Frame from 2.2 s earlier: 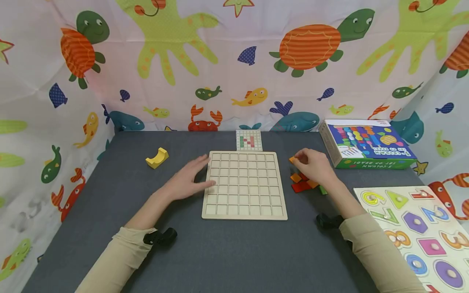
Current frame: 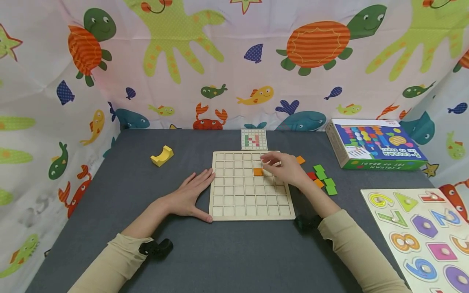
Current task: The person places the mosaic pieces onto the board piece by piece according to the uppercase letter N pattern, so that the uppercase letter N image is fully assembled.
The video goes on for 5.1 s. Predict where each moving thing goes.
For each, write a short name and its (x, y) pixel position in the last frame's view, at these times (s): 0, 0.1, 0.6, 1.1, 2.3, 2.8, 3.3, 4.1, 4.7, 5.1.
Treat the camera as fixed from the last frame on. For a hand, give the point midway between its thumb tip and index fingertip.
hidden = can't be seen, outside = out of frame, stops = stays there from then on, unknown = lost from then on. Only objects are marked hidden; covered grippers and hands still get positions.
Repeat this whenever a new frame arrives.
orange square tile: (300, 160) (300, 160) (300, 160) (293, 160) (258, 181) stops
orange square tile: (319, 183) (319, 183) (319, 183) (319, 183) (319, 183) (320, 184) (321, 185) (296, 180) (261, 189) (260, 189)
right hand: (264, 163) (272, 159) (300, 158) (293, 158) (260, 180) (299, 177) (319, 185) (296, 180) (263, 190) (262, 191)

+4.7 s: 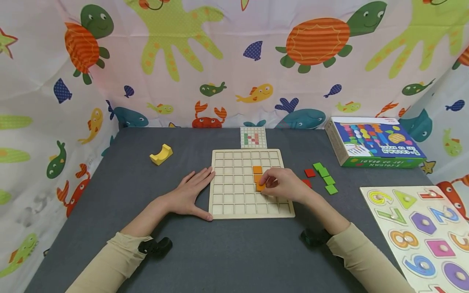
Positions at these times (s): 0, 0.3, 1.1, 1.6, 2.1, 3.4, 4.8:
red square tile: hidden hidden (298, 186) (298, 186) (284, 186) (261, 197) (261, 198)
red square tile: (307, 183) (307, 183) (307, 183) (307, 183) (307, 183) (307, 183) (296, 182)
right hand: (263, 188) (261, 189) (301, 185) (298, 185) (285, 186) (267, 196) (298, 182)

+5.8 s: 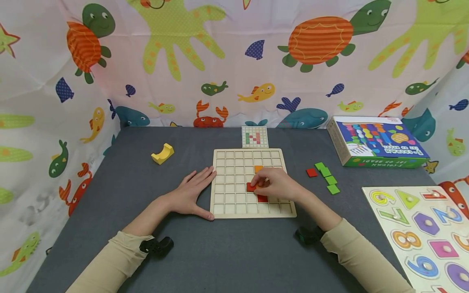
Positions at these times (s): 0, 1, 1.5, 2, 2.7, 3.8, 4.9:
red square tile: (311, 173) (312, 172) (312, 172) (306, 173) (265, 174) (240, 178) (240, 179)
right hand: (255, 189) (286, 174) (312, 172) (306, 173) (266, 173) (242, 179) (314, 163)

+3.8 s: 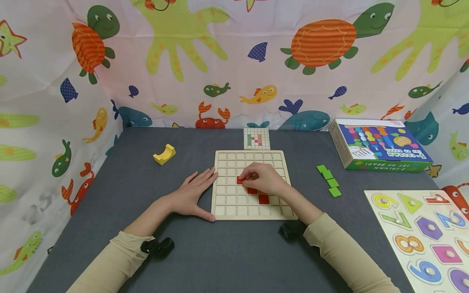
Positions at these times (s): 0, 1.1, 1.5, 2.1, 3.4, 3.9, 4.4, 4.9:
green square tile: (322, 168) (320, 169) (306, 171) (285, 168) (231, 172) stops
right hand: (243, 180) (316, 166) (307, 170) (287, 167) (235, 172) (260, 170) (306, 170) (316, 177)

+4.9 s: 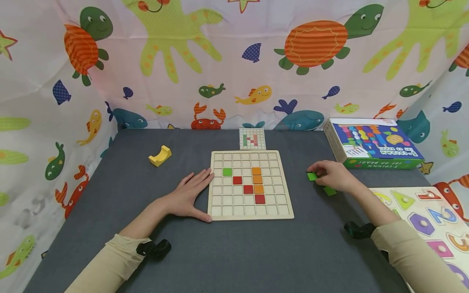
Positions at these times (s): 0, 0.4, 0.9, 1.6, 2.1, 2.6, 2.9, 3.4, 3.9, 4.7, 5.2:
green square tile: (312, 176) (297, 173) (266, 170) (229, 180) stops
green square tile: (327, 181) (327, 181) (327, 181) (327, 181) (327, 181) (327, 181) (326, 181) (323, 180) (305, 180) (257, 181) (230, 190)
right hand: (311, 176) (297, 172) (266, 171) (232, 182) (231, 181) (266, 177) (298, 177) (318, 179) (306, 180) (259, 181) (234, 192)

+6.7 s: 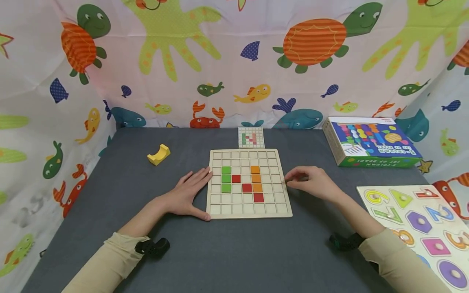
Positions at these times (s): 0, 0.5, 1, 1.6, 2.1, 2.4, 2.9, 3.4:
green square tile: (327, 190) (327, 190) (324, 188) (291, 182) (255, 186) (235, 191) (226, 197) hidden
right hand: (287, 181) (319, 184) (319, 187) (288, 180) (253, 185) (234, 192) (226, 198) unknown

